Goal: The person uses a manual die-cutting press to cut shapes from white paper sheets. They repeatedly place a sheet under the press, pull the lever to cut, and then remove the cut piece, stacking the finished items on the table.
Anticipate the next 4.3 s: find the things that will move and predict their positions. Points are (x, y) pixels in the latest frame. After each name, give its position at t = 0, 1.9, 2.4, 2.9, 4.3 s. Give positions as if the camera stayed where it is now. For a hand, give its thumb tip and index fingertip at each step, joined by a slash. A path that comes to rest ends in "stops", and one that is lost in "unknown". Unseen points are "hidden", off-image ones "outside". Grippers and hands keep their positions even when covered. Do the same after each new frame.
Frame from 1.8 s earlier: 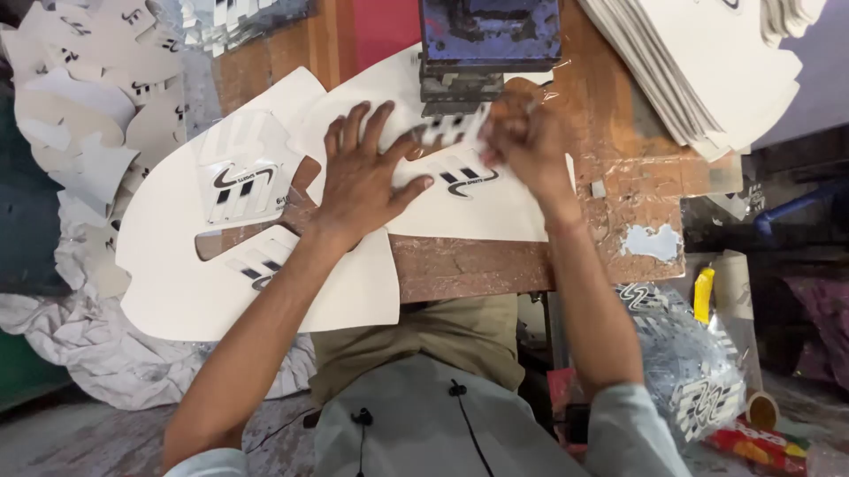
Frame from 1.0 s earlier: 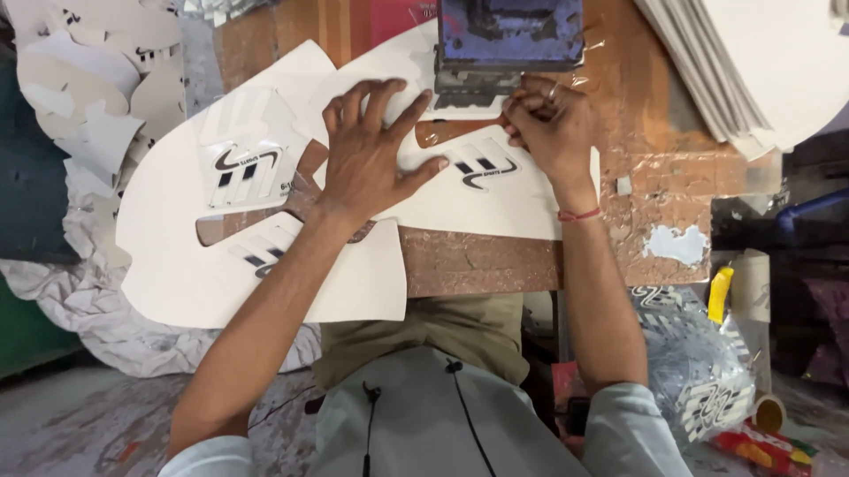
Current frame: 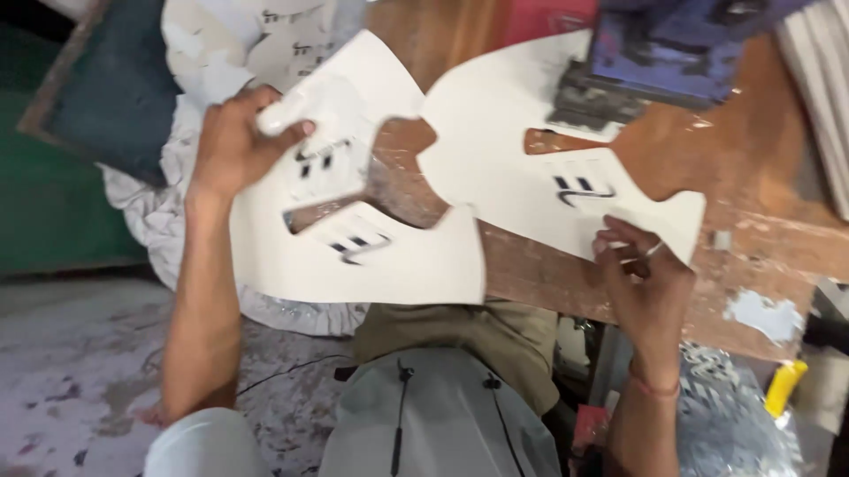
white shoe upper sheet with logos: (517, 152) (514, 161) (514, 161) (514, 161) (335, 222)
clear logo transfer film: (584, 122) (584, 122) (584, 122) (584, 122) (355, 129)
right hand: (604, 243)/(611, 219) (541, 312)/(538, 294) (644, 272)/(650, 266) (631, 275)/(644, 262) unknown

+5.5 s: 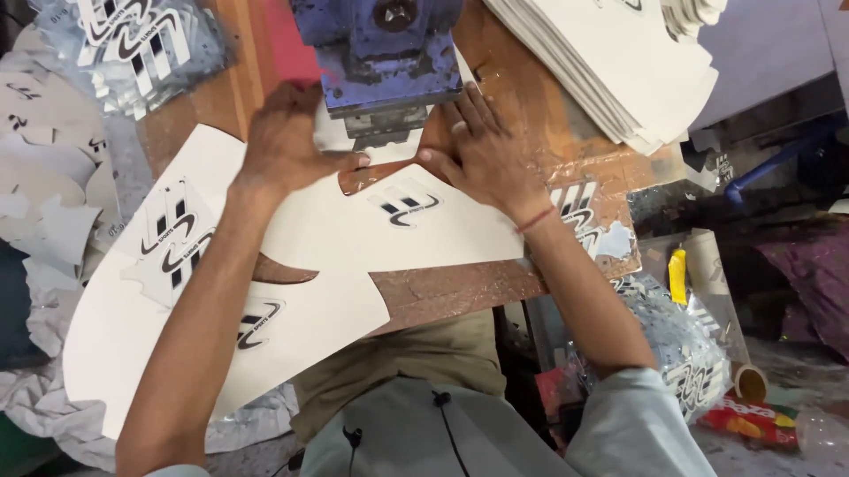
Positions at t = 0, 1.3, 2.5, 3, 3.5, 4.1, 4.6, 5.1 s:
white shoe upper sheet with logos: (172, 331) (172, 331) (172, 331) (172, 331) (175, 345) (243, 336) (243, 330) (247, 326)
white shoe upper sheet with logos: (365, 205) (345, 203) (345, 203) (345, 203) (334, 195) (340, 203) stops
clear logo transfer film: (175, 241) (175, 241) (175, 241) (175, 241) (168, 242) (237, 236) (259, 433) (550, 199)
clear logo transfer film: (573, 215) (392, 168) (385, 150) (385, 148) stops
left hand: (358, 160)/(326, 86) (362, 217)/(350, 178) (368, 207)/(339, 156) (370, 207)/(342, 156) (155, 231)/(114, 207) (230, 217)/(201, 203) (257, 417)/(256, 411) (236, 330)/(145, 267)
right hand: (423, 152)/(451, 102) (423, 163)/(417, 137) (418, 145)/(418, 131) (421, 143)/(422, 127) (464, 214)/(459, 198) (274, 204)/(242, 169) (284, 237)/(258, 204) (577, 206)/(577, 186)

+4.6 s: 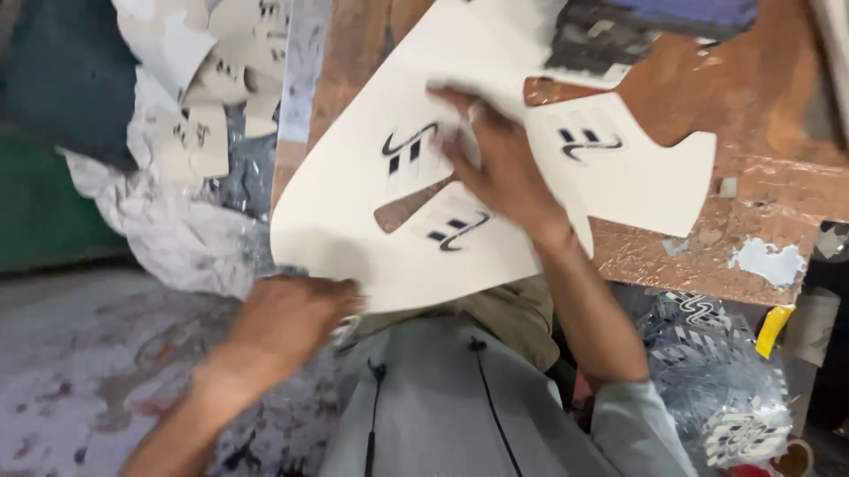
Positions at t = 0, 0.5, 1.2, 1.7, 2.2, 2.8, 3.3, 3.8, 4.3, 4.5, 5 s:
white shoe upper sheet with logos: (570, 139) (570, 139) (570, 139) (539, 136) (314, 185) (274, 179) stops
white shoe upper sheet with logos: outside outside outside outside outside (793, 114) (527, 194) (526, 123) (517, 119) stops
clear logo transfer film: (345, 325) (742, 204) (694, 210) (801, 224) (801, 224) (801, 224) (801, 224) (801, 224) (751, 289) (812, 277) (484, 142)
clear logo transfer film: (586, 73) (586, 73) (586, 73) (574, 78) (337, 110) (326, 92) stops
left hand: (354, 311)/(352, 304) (352, 220)/(293, 126) (421, 45)/outside (537, 5)/outside (307, 112)/(242, 59) (457, 105)/(446, 20) (522, 183)/(499, 82) (528, 81)/outside (514, 145)/(513, 81) (518, 158)/(517, 78) (526, 145)/(526, 69)
right hand: (444, 144)/(437, 97) (769, 224)/(780, 201) (741, 207)/(743, 195) outside outside (724, 242)/(712, 194) (622, 198)/(663, 150) (651, 76)/(676, 52) (706, 312)/(742, 288) (795, 284)/(804, 287) (556, 157)/(555, 131)

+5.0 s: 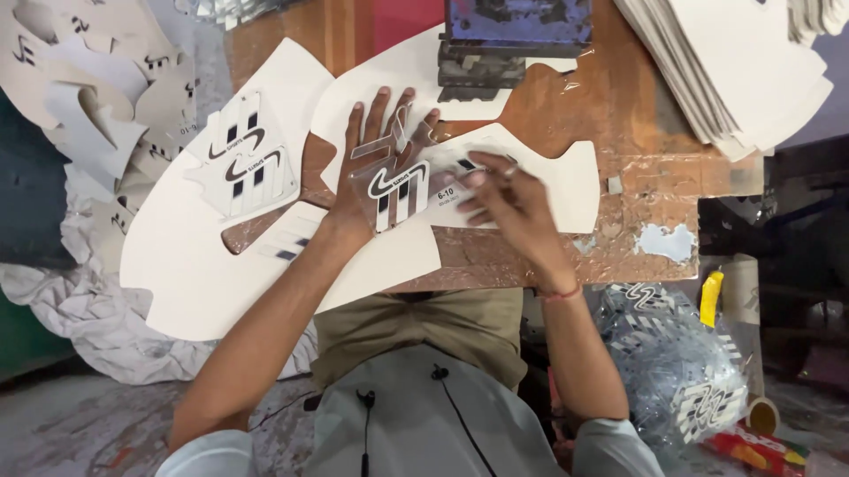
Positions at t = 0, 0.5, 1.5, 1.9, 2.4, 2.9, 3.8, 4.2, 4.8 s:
white shoe upper sheet with logos: (210, 252) (210, 252) (210, 252) (210, 252) (210, 252) (210, 252) (210, 252) (210, 252) (244, 274)
clear logo transfer film: (405, 179) (436, 159) (459, 119) (455, 118) (473, 112) (466, 108) stops
clear logo transfer film: (245, 159) (245, 159) (245, 159) (245, 159) (245, 159) (245, 159) (245, 159) (245, 159) (233, 180)
left hand: (448, 173)/(432, 108) (429, 165)/(423, 107) (436, 101)/(430, 51) (430, 84)/(431, 52) (407, 72)/(407, 29) (410, 106)/(429, 85) (411, 109)/(432, 86) (411, 110)/(431, 87) (234, 172)/(186, 141)
right hand: (476, 181)/(471, 157) (489, 160)/(481, 148) (497, 121)/(496, 106) (499, 120)/(496, 108) (518, 101)/(515, 91) (515, 108)/(508, 99) (518, 103)/(514, 86) (517, 103)/(513, 86) (532, 186)/(536, 167)

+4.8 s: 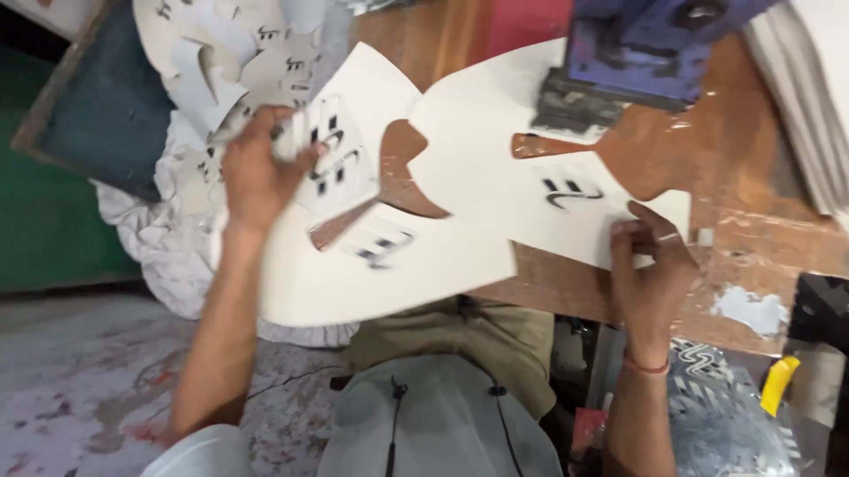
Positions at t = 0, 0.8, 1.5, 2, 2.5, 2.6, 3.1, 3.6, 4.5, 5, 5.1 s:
white shoe upper sheet with logos: (318, 245) (340, 245) (319, 262) (31, 30) hidden hidden hidden hidden hidden hidden hidden
white shoe upper sheet with logos: (511, 159) (518, 160) (518, 160) (518, 160) (504, 172) (502, 190) (323, 217) (290, 213) stops
white shoe upper sheet with logos: (823, 73) (823, 73) (823, 73) (823, 73) (823, 73) (823, 73) outside (576, 229) (503, 174) (510, 179) (508, 172)
clear logo transfer film: (573, 129) (573, 129) (573, 129) (573, 129) (558, 119) (515, 87) (360, 155) (351, 144) stops
clear logo transfer film: (329, 156) (317, 373) (734, 253) (698, 272) (755, 263) (787, 281) outside stops
left hand: (328, 147)/(294, 111) (334, 359)/(337, 362) (276, 245)/(238, 200) (293, 110)/(281, 83) (543, 67)/(522, 48) (503, 74)/(481, 59) (328, 151)/(285, 112) (482, 139)/(490, 74) (519, 132)/(499, 44) (534, 139)/(514, 56) (532, 136)/(521, 66)
right hand: (618, 222)/(627, 203) (408, 155)/(398, 119) (763, 269)/(763, 255) (746, 276)/(739, 271) (694, 260)/(702, 269) (726, 269)/(729, 284) outside (610, 309)/(596, 289) (616, 142)/(658, 122) (658, 128)/(672, 145) (672, 173)/(695, 179)

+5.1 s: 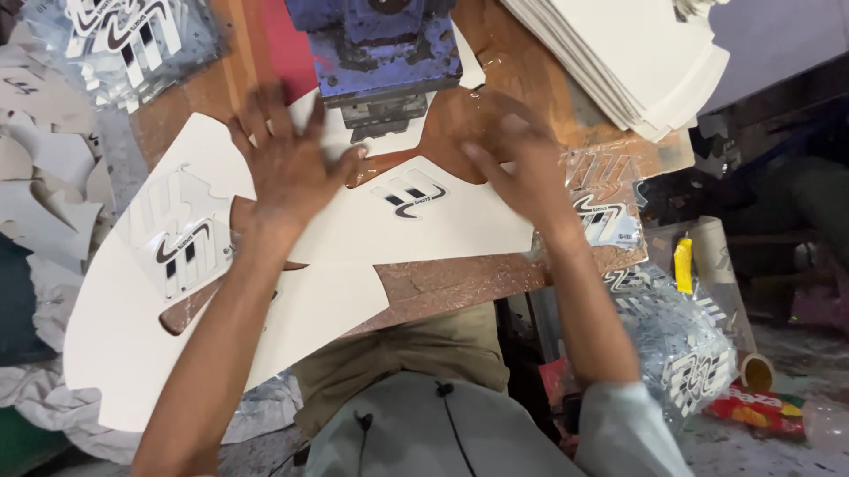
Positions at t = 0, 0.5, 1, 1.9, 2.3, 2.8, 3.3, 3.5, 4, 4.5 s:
white shoe upper sheet with logos: (153, 318) (153, 318) (153, 318) (153, 318) (153, 318) (153, 318) (172, 333) (175, 359) (237, 319) (236, 315)
clear logo transfer film: (186, 236) (186, 236) (186, 236) (186, 236) (186, 236) (186, 236) (179, 262) (159, 270) (254, 239) (547, 272)
clear logo transfer film: (601, 201) (528, 253) (362, 163) (371, 146) (368, 147) (378, 146) (355, 151) stops
left hand: (359, 155)/(318, 100) (370, 211)/(348, 154) (375, 211)/(351, 158) (378, 203)/(341, 141) (377, 203)/(341, 143) (380, 205)/(342, 144) (203, 207)/(138, 178) (144, 256)/(105, 257) (238, 201)/(223, 172) (238, 211)/(239, 179)
right hand: (481, 142)/(503, 140) (570, 245)/(582, 203) (427, 144)/(418, 126) (426, 133)/(429, 106) (424, 132)/(426, 106) (426, 131)/(428, 107) (460, 189)/(457, 168) (458, 225)/(450, 203) (264, 196)/(268, 188) (540, 281)/(526, 272)

